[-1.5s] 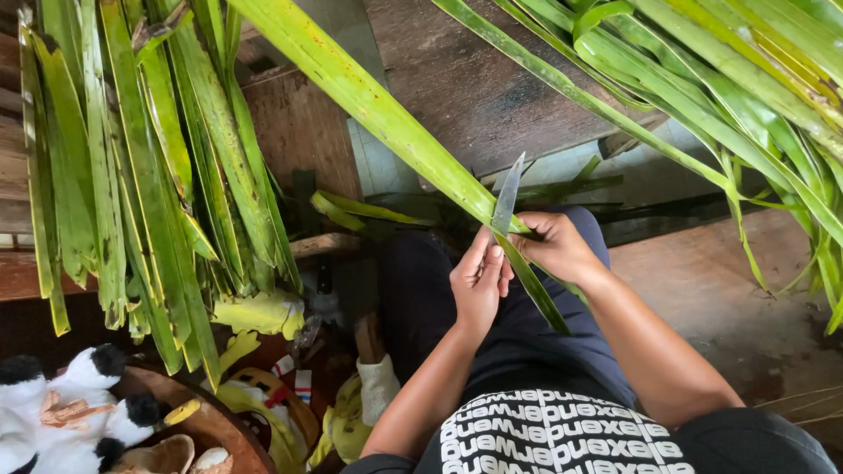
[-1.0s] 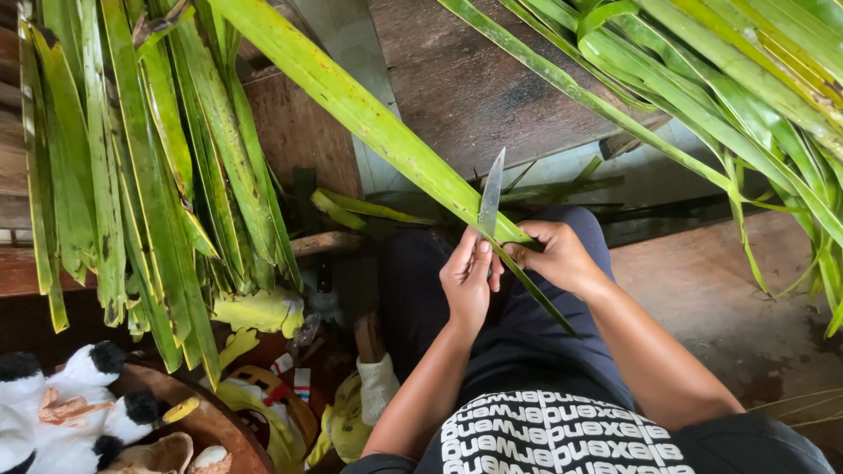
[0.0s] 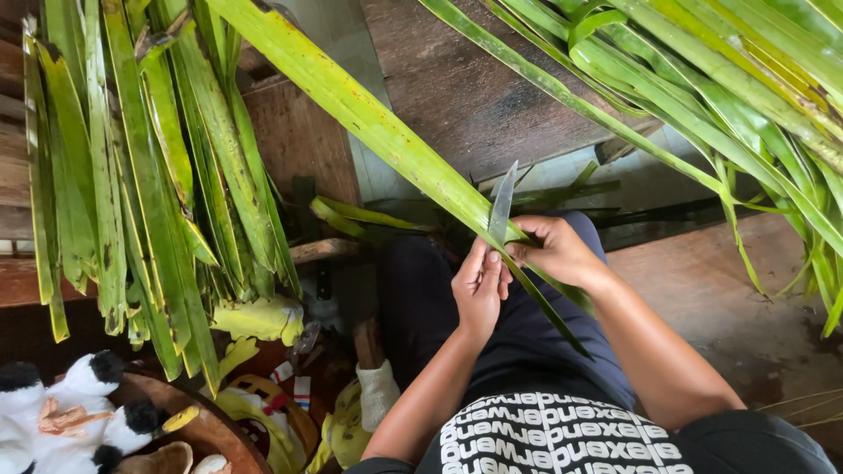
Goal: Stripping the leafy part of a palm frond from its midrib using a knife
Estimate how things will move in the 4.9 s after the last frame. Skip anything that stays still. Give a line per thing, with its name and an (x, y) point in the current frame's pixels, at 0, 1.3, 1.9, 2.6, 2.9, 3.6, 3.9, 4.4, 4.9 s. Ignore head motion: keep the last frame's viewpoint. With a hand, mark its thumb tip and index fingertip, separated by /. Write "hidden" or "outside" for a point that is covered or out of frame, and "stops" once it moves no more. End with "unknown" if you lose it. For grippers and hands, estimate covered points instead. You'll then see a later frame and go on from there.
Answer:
knife with black handle: (497, 229) (498, 228) (485, 224) (480, 225) (496, 227) (490, 227) (488, 224) (503, 230) (493, 222)
long green palm leaflet: (402, 149) (413, 157) (401, 162) (401, 170) (421, 169) (428, 180) (428, 183) (435, 187) (444, 196)
left hand: (496, 254)/(485, 224) (495, 256)/(485, 226) (485, 250)/(472, 222) (479, 248)/(465, 219) (496, 255)/(482, 226) (494, 253)/(479, 223) (488, 249)/(474, 221) (503, 256)/(490, 226) (496, 251)/(483, 221)
right hand: (512, 252)/(498, 240) (505, 252)/(498, 245) (508, 250)/(500, 247) (516, 257)/(510, 255) (499, 255)/(490, 247) (499, 247)/(492, 243) (510, 247)/(507, 250) stops

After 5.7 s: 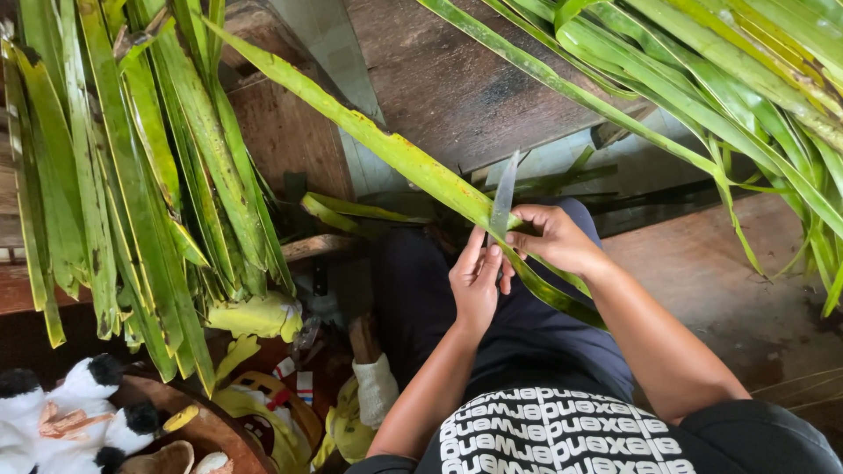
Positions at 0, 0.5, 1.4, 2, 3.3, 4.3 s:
knife with black handle: (499, 219) (495, 217) (493, 220) (490, 221) (469, 215) (483, 204)
left hand: (496, 250)/(482, 218) (495, 250)/(477, 214) (492, 251)/(478, 216) (488, 249)/(473, 217) (471, 241)/(457, 209) (484, 236)/(470, 201)
right hand: (509, 241)/(503, 238) (500, 242)/(495, 237) (500, 241)/(494, 236) (501, 240)/(498, 241) (501, 242)/(496, 239) (494, 224)/(489, 219)

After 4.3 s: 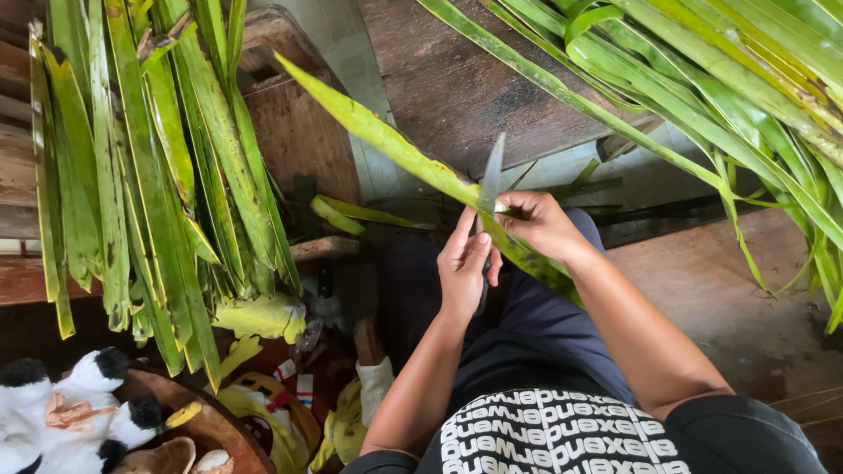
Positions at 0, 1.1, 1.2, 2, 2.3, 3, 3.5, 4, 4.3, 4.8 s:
long green palm leaflet: (458, 187) (461, 194) (464, 194) (478, 221) (486, 224) (493, 234) (501, 236) (501, 242) (500, 243) (508, 248)

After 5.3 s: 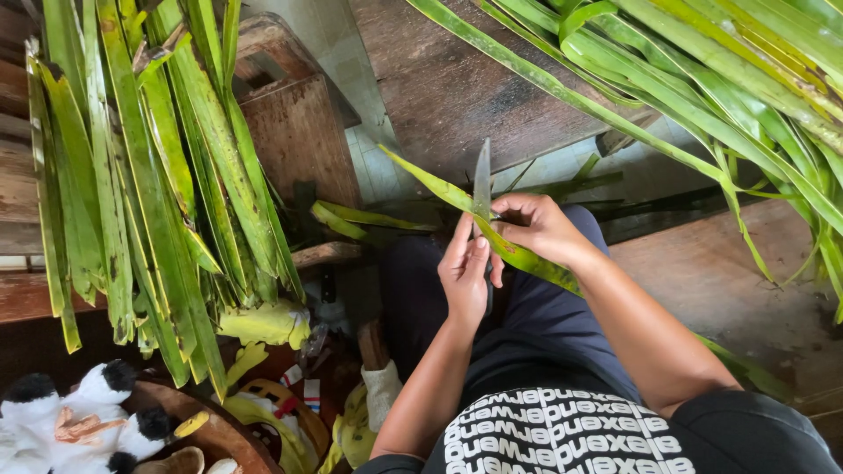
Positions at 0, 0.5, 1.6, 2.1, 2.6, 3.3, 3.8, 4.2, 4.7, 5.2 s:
knife with black handle: (481, 207) (478, 206) (475, 206) (477, 200) (446, 212) (424, 213) (465, 214) (463, 223) (445, 228) (448, 224)
long green palm leaflet: (508, 252) (511, 255) (517, 260) (520, 265) (524, 252) (528, 258) (543, 261) (536, 258) (527, 267) (540, 267)
left hand: (481, 243)/(466, 210) (478, 240)/(463, 208) (476, 242)/(460, 209) (478, 239)/(461, 208) (447, 233)/(423, 204) (430, 240)/(389, 218) (465, 232)/(453, 198) (464, 237)/(443, 214) (446, 241)/(442, 224) (449, 240)/(438, 212)
right hand: (493, 231)/(486, 224) (493, 233)/(492, 230) (496, 227)/(490, 222) (493, 222)/(486, 214) (490, 220)/(490, 212) (486, 220)/(486, 200) (494, 231)/(491, 224) (475, 219)/(476, 216) (456, 231)/(451, 232) (483, 241)/(483, 246)

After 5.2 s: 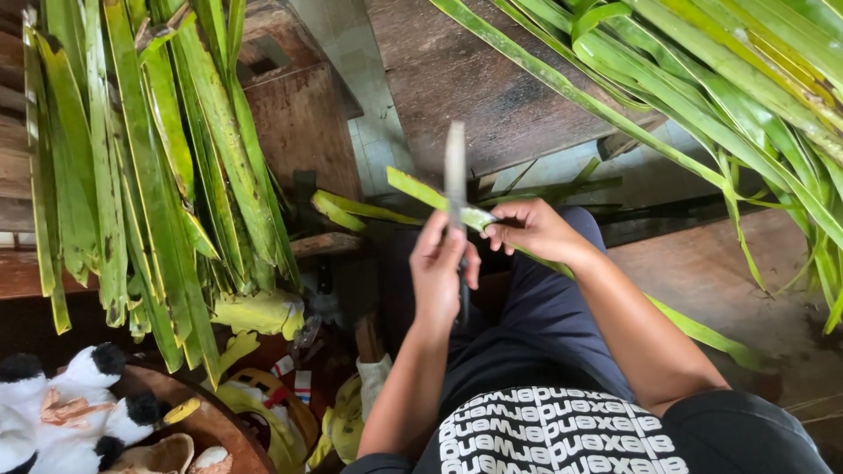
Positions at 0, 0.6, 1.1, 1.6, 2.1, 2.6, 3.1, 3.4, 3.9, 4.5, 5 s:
knife with black handle: (456, 213) (486, 221) (469, 207) (501, 214) (512, 219) (519, 224) (479, 208) (490, 212) (506, 218) (476, 210) (492, 211)
long green palm leaflet: (547, 261) (548, 260) (500, 211) (472, 185) (466, 182) (448, 169) (469, 188) (452, 177) (445, 159) (441, 173) (449, 170)
left hand: (456, 230)/(446, 201) (488, 240)/(478, 202) (467, 228)/(457, 192) (497, 239)/(489, 200) (510, 244)/(503, 201) (515, 250)/(507, 208) (484, 233)/(474, 194) (488, 237)/(488, 208) (503, 246)/(495, 208) (476, 234)/(461, 198) (492, 234)/(476, 196)
right hand: (490, 233)/(489, 237) (498, 228)/(492, 231) (519, 234)/(518, 235) (517, 224)/(516, 227) (514, 227)/(512, 225) (516, 231)/(514, 226) (515, 229)/(514, 230) (514, 233)/(511, 233) (516, 233)/(517, 232) (518, 239)/(518, 240) (519, 232)/(519, 235)

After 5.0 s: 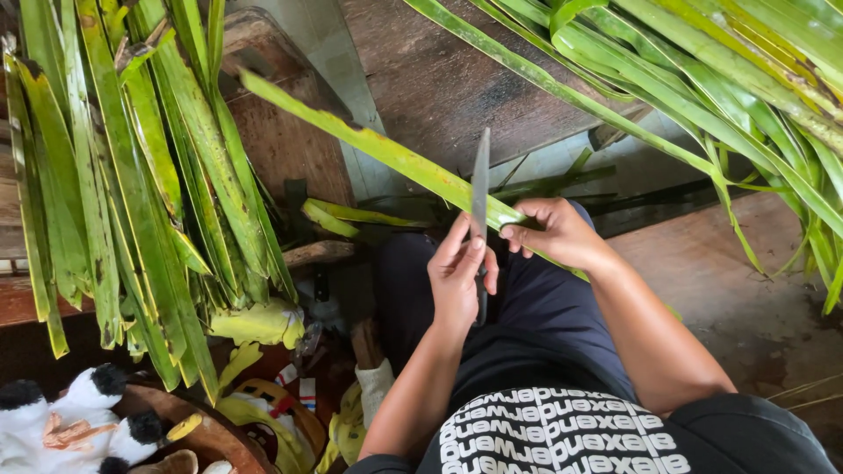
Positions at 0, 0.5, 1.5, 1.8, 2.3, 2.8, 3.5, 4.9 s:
knife with black handle: (478, 217) (469, 219) (484, 225) (448, 219) (446, 213) (470, 221) (459, 215) (454, 217)
long green palm leaflet: (435, 179) (446, 182) (435, 184) (428, 186) (399, 178) (394, 159) (372, 150) (385, 152)
left hand: (480, 240)/(462, 204) (473, 241)/(435, 208) (484, 250)/(473, 213) (452, 240)/(439, 206) (451, 235)/(437, 200) (471, 242)/(459, 205) (461, 239)/(451, 205) (456, 239)/(444, 204)
right hand: (508, 236)/(508, 240) (515, 235)/(516, 238) (507, 245)/(508, 247) (509, 247)/(508, 247) (510, 253)/(508, 253) (504, 245)/(504, 245) (500, 252)/(500, 252) (496, 246)/(493, 245)

